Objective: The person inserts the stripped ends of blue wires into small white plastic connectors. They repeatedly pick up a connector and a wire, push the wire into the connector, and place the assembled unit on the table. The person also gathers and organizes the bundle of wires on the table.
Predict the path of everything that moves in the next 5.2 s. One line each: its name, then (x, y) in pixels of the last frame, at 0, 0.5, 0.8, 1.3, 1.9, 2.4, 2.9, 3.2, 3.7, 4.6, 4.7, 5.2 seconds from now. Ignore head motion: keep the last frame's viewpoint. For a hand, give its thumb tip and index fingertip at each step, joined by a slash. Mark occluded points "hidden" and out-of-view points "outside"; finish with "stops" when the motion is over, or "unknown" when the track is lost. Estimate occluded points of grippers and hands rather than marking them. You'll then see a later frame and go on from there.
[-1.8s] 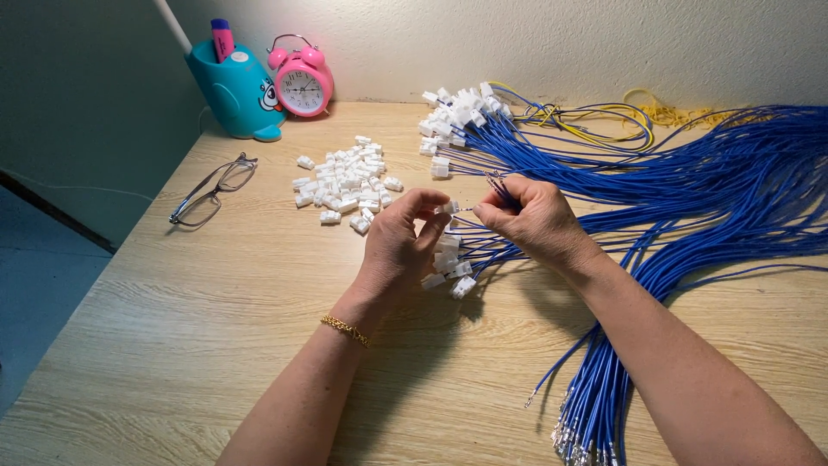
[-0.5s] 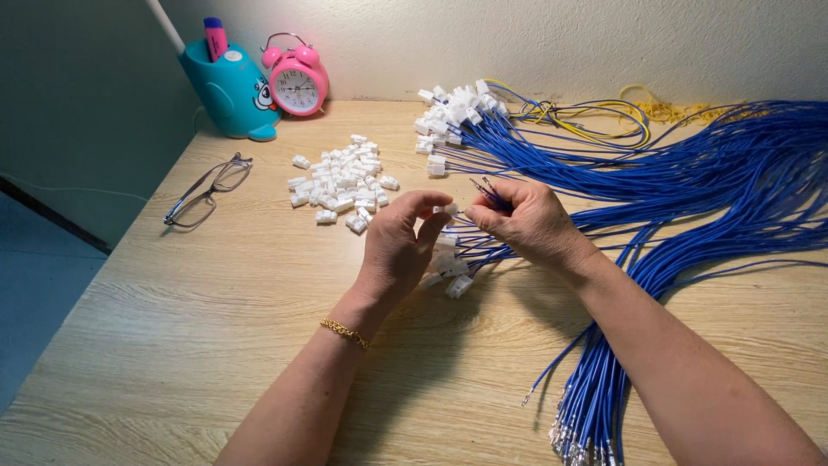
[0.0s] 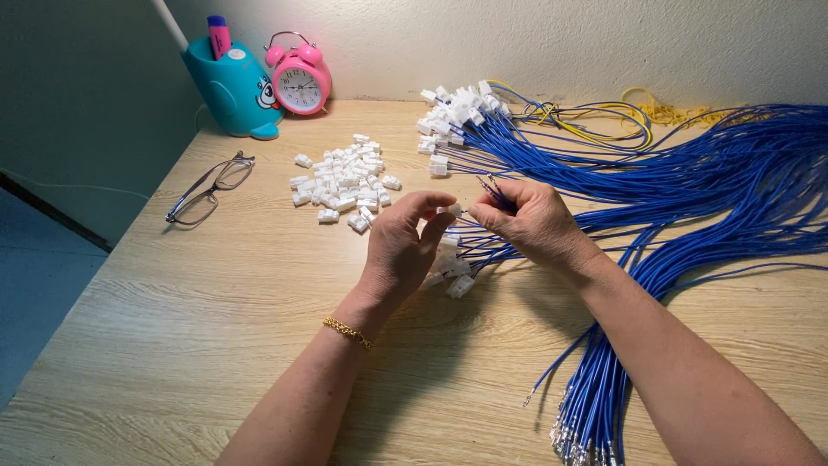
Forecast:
small white plastic connector: hidden hidden hidden hidden hidden hidden hidden (363, 215) (365, 210) (406, 201) (411, 197) (425, 193)
left hand: (451, 213)/(454, 197) (457, 213)/(459, 195) (463, 214)/(464, 198) (454, 212)/(452, 198) (464, 212)/(465, 201) (449, 204)/(447, 203) (359, 198)/(354, 192) (376, 225)/(364, 205) (382, 214)/(379, 199) (402, 190)/(411, 175) (416, 199)/(416, 176) (423, 197)/(424, 183)
right hand: (473, 209)/(476, 212) (473, 212)/(476, 213) (469, 214)/(472, 214) (476, 199)/(474, 206) (466, 218)/(462, 223) (470, 198)/(470, 198) (483, 186)/(481, 202) (480, 189)/(481, 205) (479, 190)/(480, 203) (481, 191)/(480, 201) (482, 189)/(479, 202) (479, 187)/(475, 191)

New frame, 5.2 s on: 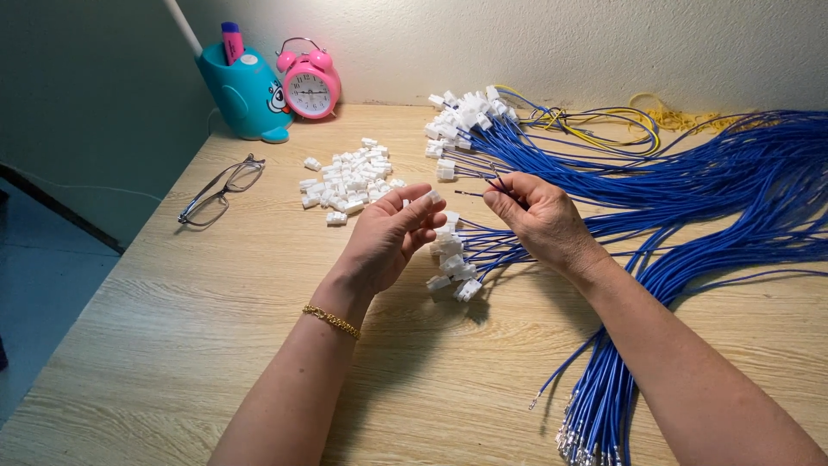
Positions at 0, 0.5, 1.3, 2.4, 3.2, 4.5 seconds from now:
small white plastic connector: (432, 197) (446, 205) (452, 207) (463, 215) hidden hidden
left hand: (430, 200)/(431, 187) (438, 202)/(442, 192) (444, 201)/(449, 199) (459, 210)/(458, 208) (451, 201)/(449, 185) (439, 208)/(442, 178)
right hand: (485, 190)/(482, 195) (484, 198)/(488, 209) (484, 207)/(485, 212) (481, 211)/(483, 216) (479, 209)/(477, 221) (483, 203)/(484, 203)

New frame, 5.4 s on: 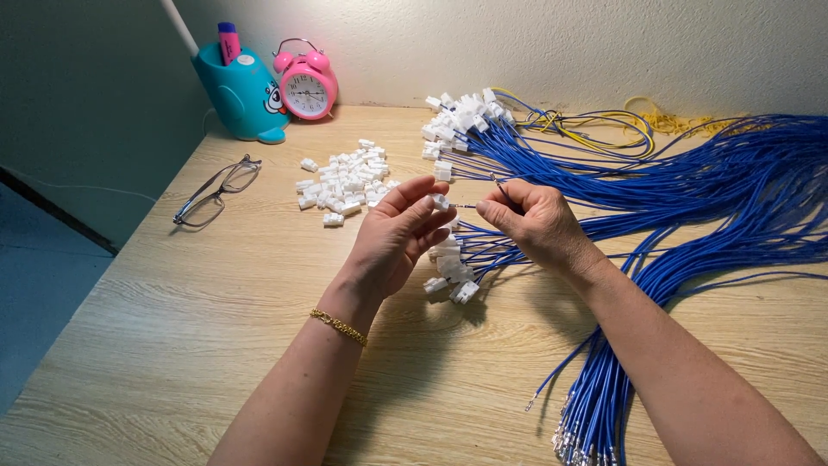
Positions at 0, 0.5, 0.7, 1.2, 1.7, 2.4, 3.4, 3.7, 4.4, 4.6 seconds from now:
small white plastic connector: (440, 202) (444, 203) (446, 204) (453, 208) (456, 209) (455, 206) (457, 208) (456, 207) (461, 209) (463, 210)
left hand: (431, 197)/(434, 178) (436, 203)/(437, 178) (439, 204)/(438, 180) (446, 209)/(446, 187) (449, 208)/(449, 188) (450, 205)/(451, 188) (453, 208)/(451, 192) (452, 208)/(450, 192) (454, 209)/(454, 195) (456, 208)/(456, 195)

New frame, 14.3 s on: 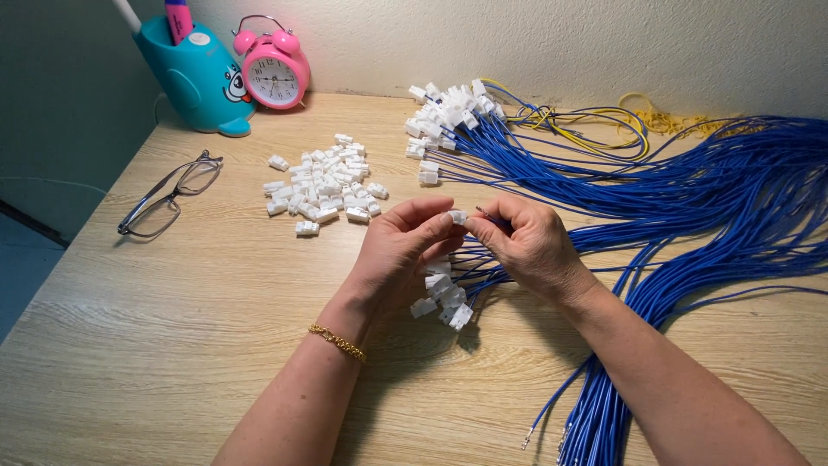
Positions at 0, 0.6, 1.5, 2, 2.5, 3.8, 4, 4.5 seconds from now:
left hand: (452, 218)/(452, 201) (452, 216)/(451, 200) (455, 207)/(455, 199) (458, 213)/(454, 206) (355, 189)/(357, 173) (417, 193)/(425, 192) (418, 193)/(425, 205) (424, 190)/(427, 209)
right hand: (471, 216)/(473, 224) (473, 211)/(475, 223) (462, 213)/(458, 204) (470, 209)/(472, 210) (480, 199)/(481, 204) (464, 224)/(470, 225) (472, 219)/(478, 221) (470, 220)/(474, 221)

